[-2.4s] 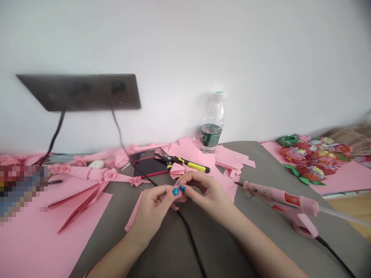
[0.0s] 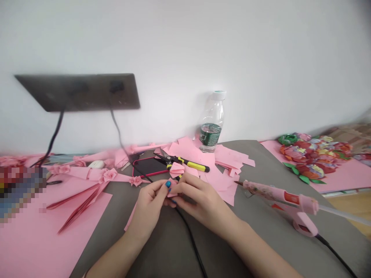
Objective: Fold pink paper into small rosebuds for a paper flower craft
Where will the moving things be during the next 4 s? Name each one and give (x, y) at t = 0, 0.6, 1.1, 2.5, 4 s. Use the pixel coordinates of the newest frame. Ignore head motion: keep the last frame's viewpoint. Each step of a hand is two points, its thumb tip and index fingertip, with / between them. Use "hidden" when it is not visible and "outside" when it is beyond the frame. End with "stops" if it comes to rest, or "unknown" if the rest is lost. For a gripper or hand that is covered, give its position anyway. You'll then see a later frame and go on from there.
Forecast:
small folded pink paper piece: (172, 188) (173, 189) (173, 189) (177, 194) (180, 189)
left hand: (173, 181)/(180, 185) (176, 183)/(181, 190) (174, 182)/(182, 188) (178, 185)/(178, 192) (180, 187)/(178, 196)
right hand: (175, 194)/(171, 198) (177, 193)/(174, 197) (177, 194)/(180, 198) (176, 191)/(182, 189) (181, 180)/(187, 192)

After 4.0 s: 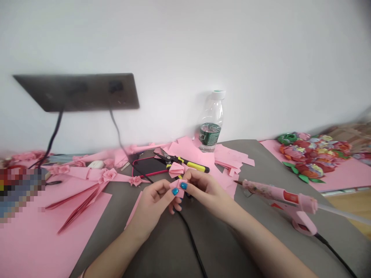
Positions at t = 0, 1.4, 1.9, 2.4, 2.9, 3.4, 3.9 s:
left hand: (179, 187)/(177, 196) (180, 188)/(175, 201) (182, 192)/(173, 208) (183, 189)/(178, 206) (182, 191)/(174, 209) (180, 192)/(169, 204) (176, 186)/(177, 184)
right hand: (180, 180)/(186, 192) (179, 182)/(186, 195) (179, 189)/(188, 200) (177, 188)/(183, 202) (178, 187)/(184, 202) (179, 183)/(186, 199) (181, 184)/(183, 199)

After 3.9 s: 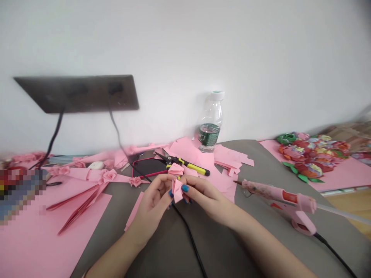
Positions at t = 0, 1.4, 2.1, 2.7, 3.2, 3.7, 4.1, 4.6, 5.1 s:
small folded pink paper piece: (178, 191) (176, 189) (175, 185) (175, 185) (171, 186) (173, 188) (175, 192) (175, 190) (176, 193)
left hand: (176, 187)/(177, 184) (177, 191)/(183, 187) (174, 184)/(179, 179) (177, 186)/(182, 179) (172, 181)/(175, 179) (175, 184)/(173, 185) (180, 188)/(177, 190) (180, 188)/(181, 193) (184, 190)/(180, 200)
right hand: (181, 185)/(183, 199) (179, 190)/(182, 191) (188, 187)/(184, 184) (187, 181)/(182, 188) (181, 186)/(175, 190) (182, 182)/(180, 188) (180, 184)/(182, 191) (181, 183)/(188, 193) (179, 188)/(187, 200)

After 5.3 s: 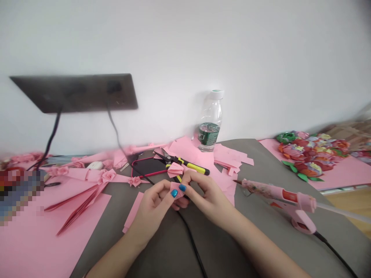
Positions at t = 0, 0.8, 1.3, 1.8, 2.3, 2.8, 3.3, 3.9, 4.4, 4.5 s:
small folded pink paper piece: (176, 190) (173, 187) (172, 185) (173, 184) (174, 184) (174, 183) (175, 183) stops
left hand: (181, 187)/(183, 197) (174, 188)/(183, 184) (173, 183)/(181, 186) (174, 183)/(183, 186) (175, 182)/(183, 184) (175, 182)/(182, 185) (173, 184)/(182, 185) (174, 186)/(183, 188) (176, 185)/(180, 183) (176, 186)/(180, 184)
right hand: (181, 183)/(187, 196) (176, 187)/(170, 189) (179, 187)/(176, 195) (177, 187)/(176, 192) (178, 186)/(180, 196) (178, 186)/(178, 194) (181, 186)/(184, 196) stops

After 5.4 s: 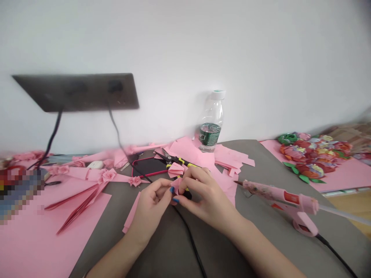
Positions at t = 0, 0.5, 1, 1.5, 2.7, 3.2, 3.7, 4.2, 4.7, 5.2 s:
left hand: (176, 186)/(180, 187) (175, 184)/(177, 183) (176, 185)/(176, 181) (178, 189)/(179, 187) (176, 187)/(177, 190) (180, 187)/(179, 197) (181, 190)/(179, 196) (175, 182)/(178, 183) (175, 183)/(179, 181) (177, 186)/(181, 183)
right hand: (179, 190)/(182, 196) (181, 185)/(181, 192) (182, 185)/(183, 191) (180, 181)/(184, 186) (179, 184)/(185, 190) (177, 183)/(182, 195) (178, 181)/(189, 192) (179, 186)/(175, 186) (182, 182)/(178, 188) (183, 182)/(184, 189)

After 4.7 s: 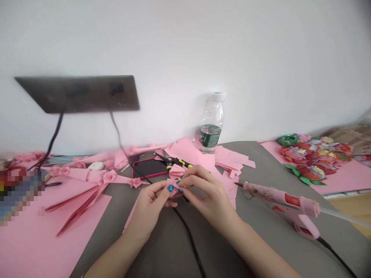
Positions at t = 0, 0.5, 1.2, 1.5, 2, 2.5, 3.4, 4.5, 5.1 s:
left hand: (175, 185)/(180, 182) (178, 188)/(182, 185) (179, 189)/(181, 195) (180, 190)/(181, 199) (179, 188)/(178, 199) (177, 188)/(177, 200) (176, 186)/(177, 187) (175, 194)/(172, 190) (170, 187)/(171, 191)
right hand: (183, 184)/(179, 190) (184, 184)/(185, 190) (180, 186)/(184, 193) (180, 187)/(186, 195) (179, 188)/(185, 204) (180, 189)/(184, 203) (182, 183)/(187, 194) (178, 184)/(186, 201) (177, 188)/(182, 201)

